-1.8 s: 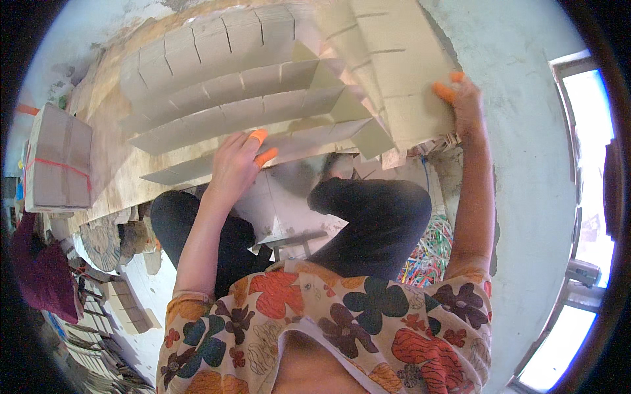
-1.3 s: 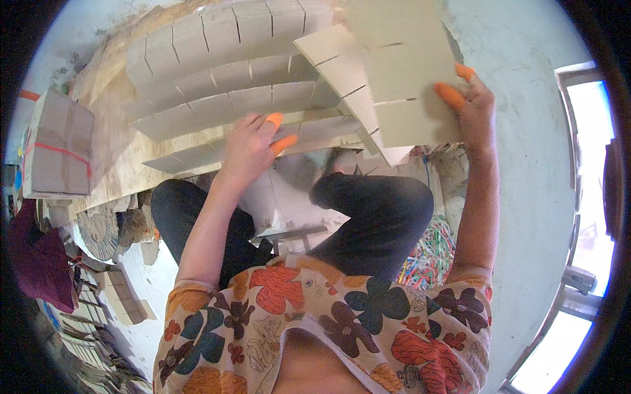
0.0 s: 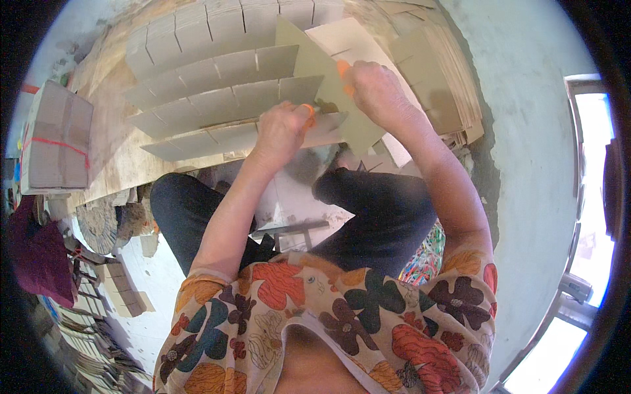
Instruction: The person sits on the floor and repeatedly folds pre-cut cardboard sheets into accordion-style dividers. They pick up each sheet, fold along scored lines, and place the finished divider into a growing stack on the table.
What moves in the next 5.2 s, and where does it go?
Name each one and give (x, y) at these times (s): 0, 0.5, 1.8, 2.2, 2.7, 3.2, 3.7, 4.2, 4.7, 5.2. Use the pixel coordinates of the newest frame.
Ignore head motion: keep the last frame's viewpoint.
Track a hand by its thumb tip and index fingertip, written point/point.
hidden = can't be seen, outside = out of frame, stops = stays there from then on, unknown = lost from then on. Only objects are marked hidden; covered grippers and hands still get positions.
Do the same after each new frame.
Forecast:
cardboard divider grid: (251, 103) (260, 101) (231, 104) (231, 105) (243, 99) (254, 103) (248, 102) (224, 105) (226, 101) (231, 101)
short slotted cardboard sheet: (363, 57) (367, 88) (293, 75) (286, 84) (262, 89) (282, 105) stops
short slotted cardboard sheet: hidden hidden hidden (368, 61) (368, 61) (375, 90) (398, 61) (265, 84) (253, 89) (243, 95)
left hand: (312, 123)/(308, 118) (312, 125)/(304, 112) (279, 129)/(275, 121) (280, 130)/(276, 123) (280, 128)/(276, 120) (259, 136)/(249, 112) (235, 138)/(226, 122) (237, 134)/(232, 131) (239, 130)/(235, 123) (243, 129)/(238, 123)
right hand: (358, 87)/(356, 84) (385, 78)/(403, 64) (310, 46)/(311, 22) (299, 59)/(296, 49) (288, 115)/(301, 102) (396, 90)/(413, 85) (425, 46)/(432, 37) (266, 55)/(271, 37) (249, 75)/(254, 64) (267, 103)/(261, 91)

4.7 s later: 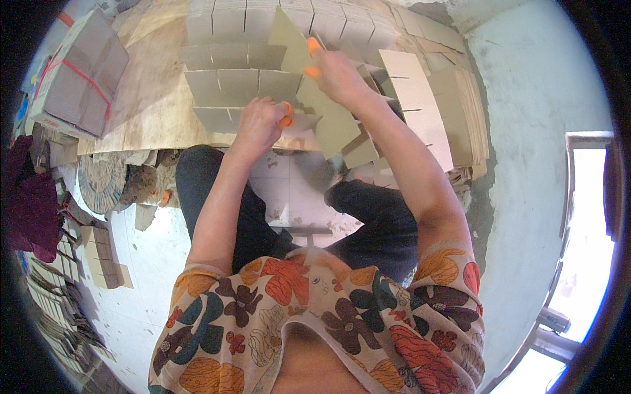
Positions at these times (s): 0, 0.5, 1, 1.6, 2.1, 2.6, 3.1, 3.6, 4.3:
cardboard divider grid: (281, 91) (286, 92) (293, 96) (320, 99) (313, 100) (296, 100) (261, 94) (257, 95) (277, 93)
short slotted cardboard sheet: (416, 108) (416, 108) (416, 108) (413, 110) (440, 96) (442, 71) (302, 79) (287, 79) (269, 86)
left hand: (285, 121)/(284, 113) (291, 120)/(288, 114) (288, 120)/(287, 114) (287, 134)/(282, 108) (273, 132)/(265, 112) (259, 126)/(248, 103) (250, 122)/(247, 113) (252, 121)/(248, 114) (255, 119)/(252, 113)
right hand: (312, 73)/(317, 65) (328, 102)/(325, 90) (334, 97)/(332, 87) (428, 111)/(445, 103) (457, 103)/(456, 105) (466, 83)/(461, 78) (320, 65)/(329, 35) (296, 61)/(301, 35) (285, 82)/(286, 75)

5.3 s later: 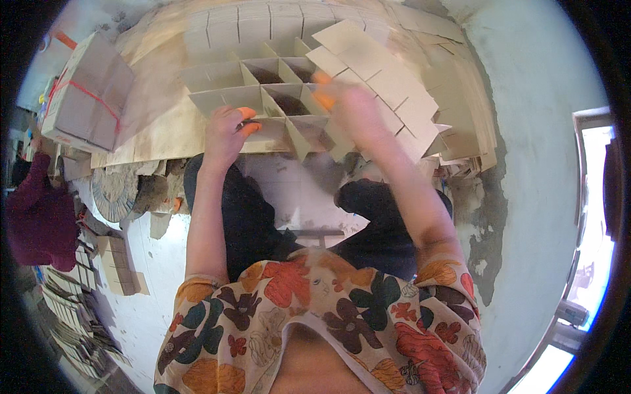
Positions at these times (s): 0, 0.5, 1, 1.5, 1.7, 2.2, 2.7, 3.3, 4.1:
cardboard divider grid: (296, 100) (303, 99) (250, 105) (234, 111) (235, 113) (300, 79) (292, 83) (295, 96) (333, 94)
short slotted cardboard sheet: (380, 77) (385, 74) (254, 72) (201, 93) (193, 99) (188, 90) (201, 95) (220, 96) hidden
short slotted cardboard sheet: (380, 108) (380, 108) (380, 108) (380, 108) (380, 108) (380, 108) (380, 108) (385, 99) (455, 85)
left hand: (256, 128)/(250, 115) (236, 132)/(222, 103) (228, 128)/(225, 116) (231, 128)/(229, 119) (232, 126)/(230, 118) (236, 126)/(233, 116) (236, 122)/(234, 114) (251, 125)/(248, 78) (265, 84)/(275, 62)
right hand: (327, 105)/(330, 94) (423, 84)/(431, 86) (325, 62)/(327, 37) (265, 74)/(270, 68) (257, 80)/(261, 75) (261, 95)/(261, 94) (250, 97)/(252, 90) (313, 65)/(329, 39) (479, 97)/(477, 109)

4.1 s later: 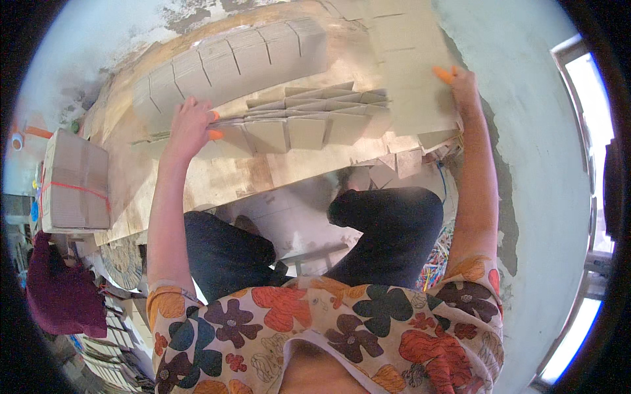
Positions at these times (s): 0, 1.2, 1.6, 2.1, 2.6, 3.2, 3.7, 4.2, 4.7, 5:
cardboard divider grid: (286, 120) (125, 204) stops
short slotted cardboard sheet: (414, 64) (351, 67) (226, 100) (344, 24) (343, 28) (340, 32) (340, 34) (328, 40) (335, 38) (326, 35)
long slotted cardboard strip: hidden hidden hidden hidden (228, 83) (238, 89) (258, 95) (265, 106) (286, 109) (291, 110)
left hand: (217, 134)/(219, 109) (166, 174)/(150, 174) (226, 119)/(229, 118) (276, 56)/(261, 39) (267, 56)/(269, 49) (281, 73)/(276, 68) (288, 79)/(287, 79) (308, 88)/(307, 87) (303, 70)/(287, 53) (276, 53)/(270, 36)
right hand: (441, 69)/(444, 83) (411, 63)/(399, 58) (293, 133)/(294, 91) (363, 76)/(383, 45) (364, 72)/(379, 40) (356, 75)/(374, 43) (356, 77)/(371, 44) (349, 91)/(352, 61) stops

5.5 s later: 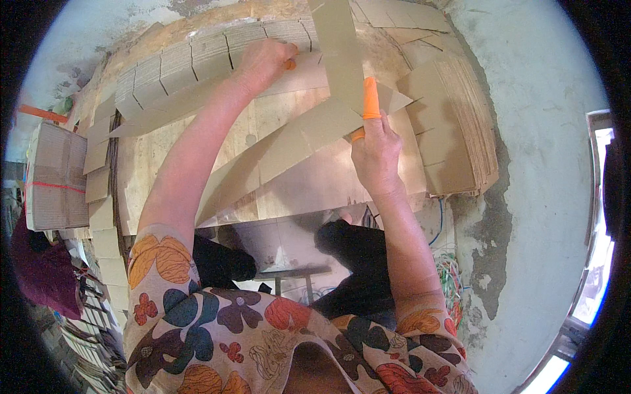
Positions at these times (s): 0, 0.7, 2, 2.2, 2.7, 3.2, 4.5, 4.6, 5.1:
short slotted cardboard sheet: (340, 59) (337, 67) (335, 68) (338, 72) (341, 81) (357, 132) (357, 142) stops
long slotted cardboard strip: (286, 146) (284, 153) (287, 165) (289, 166) (286, 183) (288, 204) (291, 209) (285, 208) (273, 203)
long slotted cardboard strip: (217, 97) (244, 109) (272, 119) (274, 121) (265, 136) (271, 155) (254, 159) stops
long slotted cardboard strip: hidden hidden (211, 84) (212, 88) (213, 95) (235, 123) (232, 128) stops
short slotted cardboard sheet: hidden hidden hidden hidden hidden hidden (435, 112) (435, 112) (469, 121)
left hand: (286, 61)/(287, 57) (313, 88)/(309, 83) (281, 46)/(282, 40) (289, 48)/(288, 41) (294, 65)/(290, 58) (304, 102)/(294, 92) (259, 227)/(245, 201) (258, 224)/(246, 199) (254, 202)/(249, 190)
right hand: (363, 132)/(367, 95) (360, 138)/(359, 113) (362, 152)/(364, 116) (365, 152)/(363, 115) (373, 169)/(369, 145) (387, 186)/(379, 153) (442, 145)/(450, 136) (444, 142)/(452, 132) (494, 130)/(500, 124)

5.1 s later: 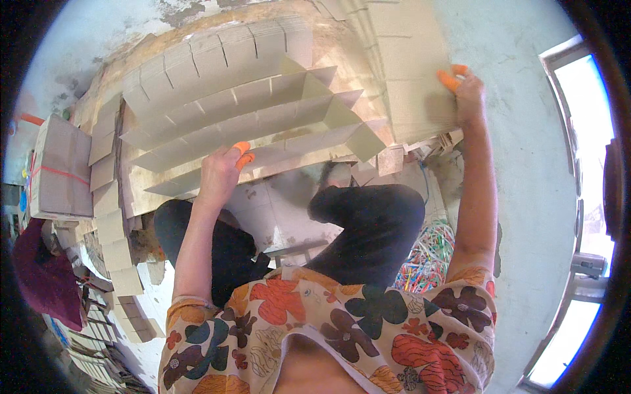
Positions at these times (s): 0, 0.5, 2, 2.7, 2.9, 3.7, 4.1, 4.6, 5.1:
long slotted cardboard strip: (266, 158) (257, 162) (227, 164) (227, 164) (223, 167) (264, 156) (255, 157) (209, 175) (206, 175)
short slotted cardboard sheet: (416, 69) (376, 91) (301, 97) (293, 98) (295, 98) (298, 111) (298, 111) hidden hidden
short slotted cardboard sheet: (380, 69) (339, 98) (349, 71) (349, 71) (349, 71) (366, 103) (378, 80) (270, 99) (262, 105)
left hand: (250, 158)/(245, 148) (253, 159)/(245, 151) (285, 143)/(284, 137) (282, 141)/(280, 136) (281, 142)/(276, 135) (265, 140)/(253, 129) (256, 153)/(246, 139) (262, 155)/(258, 148) (262, 154)/(259, 147)
right hand: (439, 72)/(447, 70) (411, 96)/(410, 97) (325, 101)/(327, 93) (328, 109)/(326, 103) (328, 110)/(328, 106) (385, 98)/(401, 87) (401, 69)/(407, 64) (290, 80)/(287, 54) (284, 85)/(281, 71)

